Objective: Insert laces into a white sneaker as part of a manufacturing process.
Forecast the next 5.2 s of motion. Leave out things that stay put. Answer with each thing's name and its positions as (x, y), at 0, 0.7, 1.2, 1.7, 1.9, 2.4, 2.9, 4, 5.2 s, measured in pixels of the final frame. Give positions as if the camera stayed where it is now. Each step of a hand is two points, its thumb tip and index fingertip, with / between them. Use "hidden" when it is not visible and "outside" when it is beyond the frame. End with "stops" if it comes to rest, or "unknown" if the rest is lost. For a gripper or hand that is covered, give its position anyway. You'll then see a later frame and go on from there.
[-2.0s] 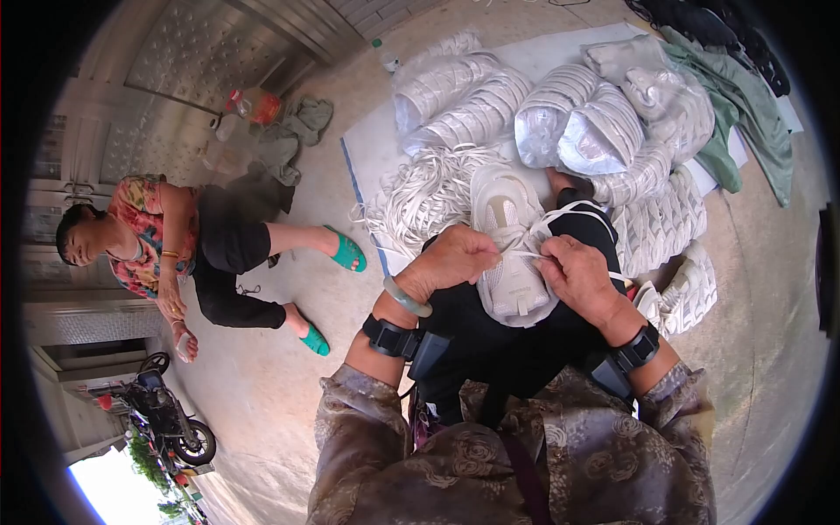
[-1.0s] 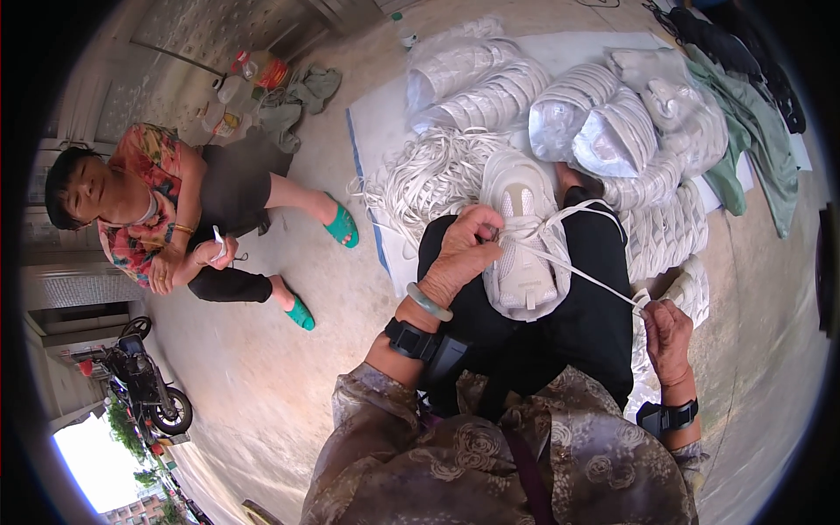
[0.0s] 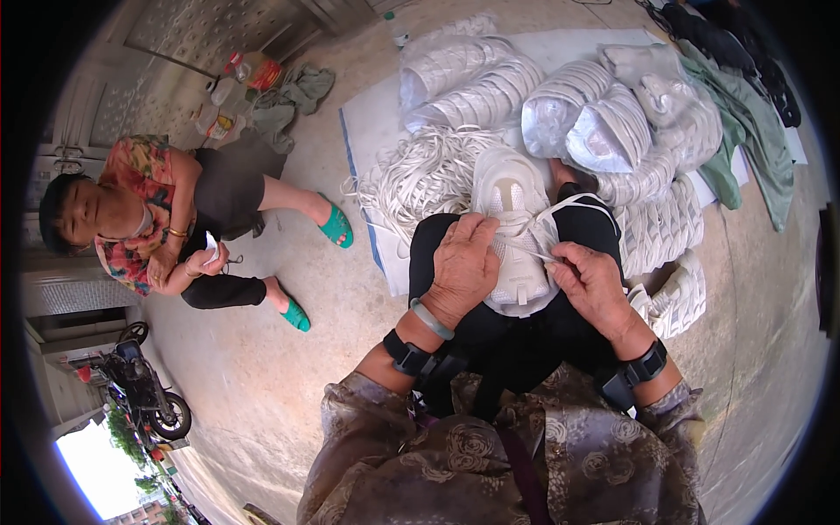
white shoelace: (525, 230) (541, 226) (539, 224) (543, 224) (529, 230) (519, 231) (523, 233) (512, 235) (516, 233)
left hand: (486, 252)/(499, 223) (525, 244)/(526, 235) (531, 248)/(527, 235) (530, 249)/(526, 245) (419, 286)/(416, 279) (358, 331)/(351, 322) (499, 251)/(490, 243) (409, 293)/(418, 287) (288, 319)/(287, 317)
right hand: (553, 268)/(556, 254) (538, 256)/(546, 218) (551, 246)/(549, 236) (556, 253)/(551, 223) (557, 260)/(564, 217) (548, 214)/(562, 188) (581, 220)/(572, 208) (533, 228)/(545, 225) (729, 258)/(729, 250)

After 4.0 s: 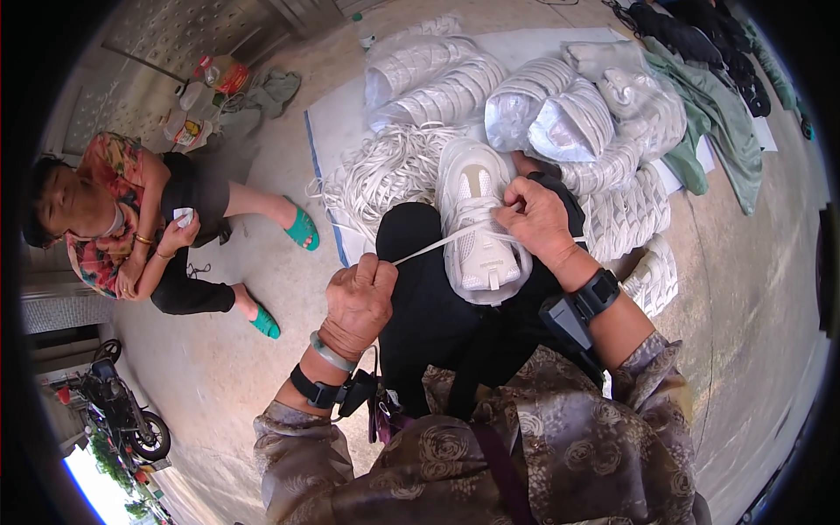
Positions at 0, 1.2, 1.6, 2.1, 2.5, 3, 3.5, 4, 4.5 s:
left hand: (377, 282)/(386, 275) (257, 322)/(256, 320) (190, 344)/(194, 354) (446, 246)/(449, 253) (429, 211)/(435, 220) (442, 224)/(440, 223) (445, 220)/(440, 213) (447, 221)/(442, 213) (453, 218)/(443, 203)
right hand: (499, 213)/(511, 209) (699, 236)/(697, 229) (778, 252)/(775, 255) (518, 225)/(518, 229) (526, 204)/(523, 201) (518, 213)/(517, 207) (517, 219)/(529, 213) (527, 214)/(532, 212) (532, 210)/(533, 212)

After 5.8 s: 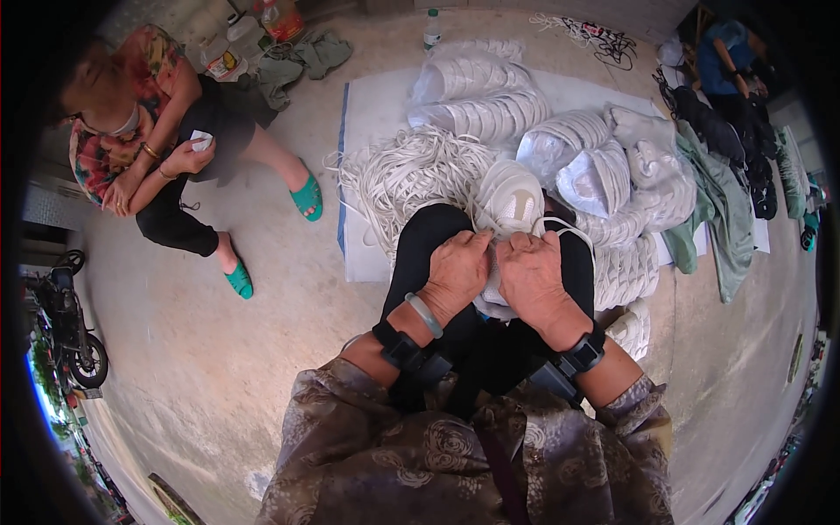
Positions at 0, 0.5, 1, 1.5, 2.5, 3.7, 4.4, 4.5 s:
white shoelace: (535, 226) (514, 247) (519, 241) (518, 242) (517, 244) (539, 246) (534, 247) (524, 248)
left hand: (480, 251)/(487, 233) (488, 255)/(487, 241) (477, 234)/(485, 222) (495, 250)/(484, 237) (482, 255)/(485, 243) (530, 256)/(532, 245) (493, 274)/(493, 269) (407, 278)/(408, 267)
right hand: (505, 262)/(505, 256) (640, 370)/(644, 374) (568, 281)/(569, 265) (551, 284)/(555, 267) (627, 281)/(632, 271) (544, 264)/(547, 256) (545, 265)/(543, 244) (543, 272)/(546, 250)

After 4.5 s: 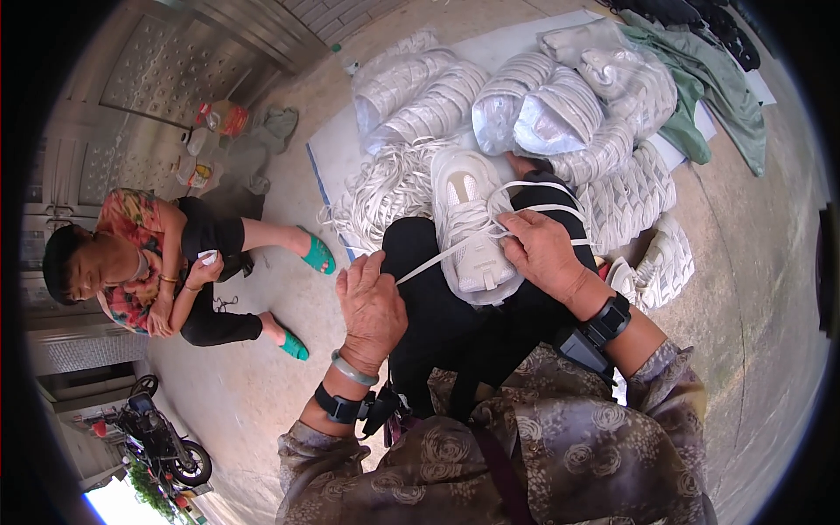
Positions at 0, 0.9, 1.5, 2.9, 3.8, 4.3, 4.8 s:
left hand: (391, 299)/(387, 290) (470, 257)/(461, 229) (435, 267)/(425, 272) (290, 333)/(289, 331) (429, 259)/(434, 251) (423, 241)/(430, 250) (430, 248)/(428, 241)
right hand: (510, 242)/(504, 219) (529, 213)/(523, 203) (510, 216)/(505, 210) (696, 206)/(694, 199) (506, 227)/(504, 224) (507, 219)/(506, 215) (504, 228)/(507, 223)

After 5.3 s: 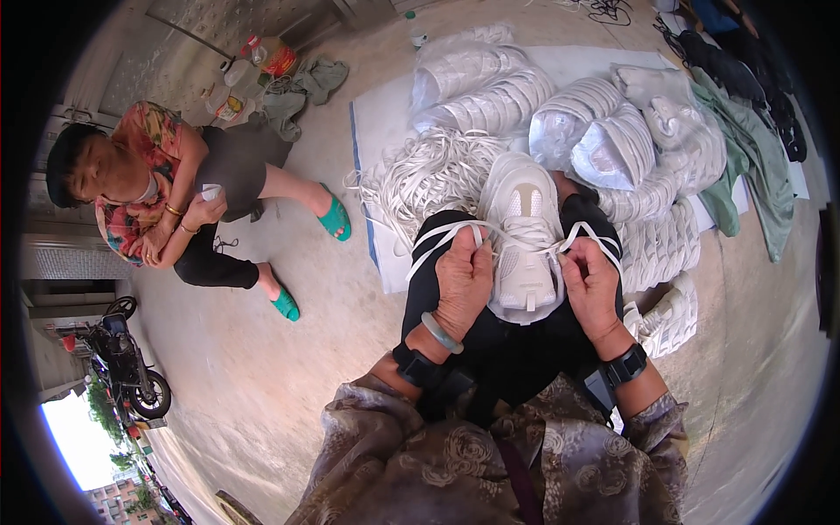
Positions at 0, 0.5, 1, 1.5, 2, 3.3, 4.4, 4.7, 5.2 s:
white shoelace: (526, 236) (529, 237) (508, 233) (496, 229) (525, 243) (535, 244) (529, 237) (527, 249) (536, 246)
left hand: (485, 244)/(485, 236) (492, 244)/(488, 234) (504, 278)/(485, 245) (488, 263)/(488, 241) (593, 310)/(590, 295) (501, 272)/(500, 265) (516, 266)/(518, 253) (498, 253)/(498, 240) (501, 244)/(513, 230)
right hand: (564, 258)/(571, 246) (573, 258)/(577, 251) (522, 275)/(521, 264) (503, 261)/(507, 260) (627, 331)/(632, 326) (536, 282)/(544, 261) (537, 264)/(534, 260) (595, 282)/(595, 279) (570, 283)/(571, 258)

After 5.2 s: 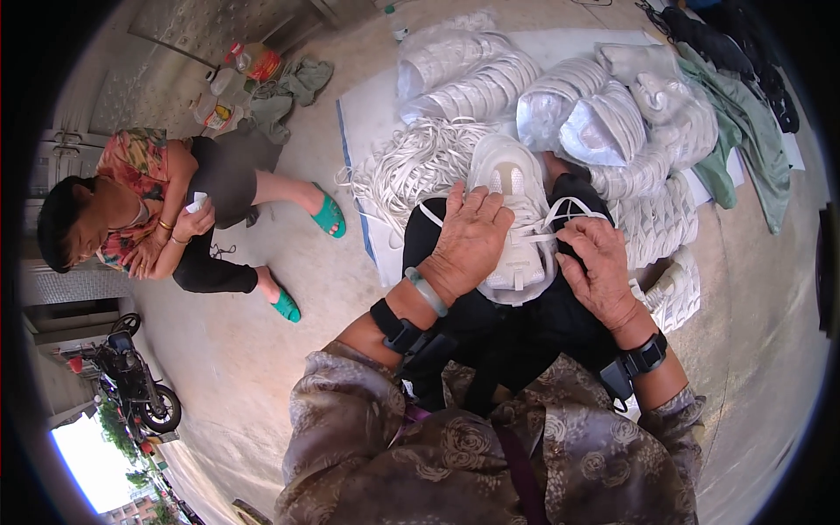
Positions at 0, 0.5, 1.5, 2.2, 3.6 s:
white shoelace: (528, 227) (510, 215) (512, 234) (515, 228) (544, 230)
left hand: (493, 228)/(503, 212) (436, 177)/(439, 163) (394, 219)/(398, 216) (477, 242)/(474, 235) (529, 241)/(524, 235)
right hand: (566, 262)/(564, 237) (540, 243)/(538, 229) (551, 257)/(555, 254) (731, 291)/(730, 299) (553, 247)/(553, 225)

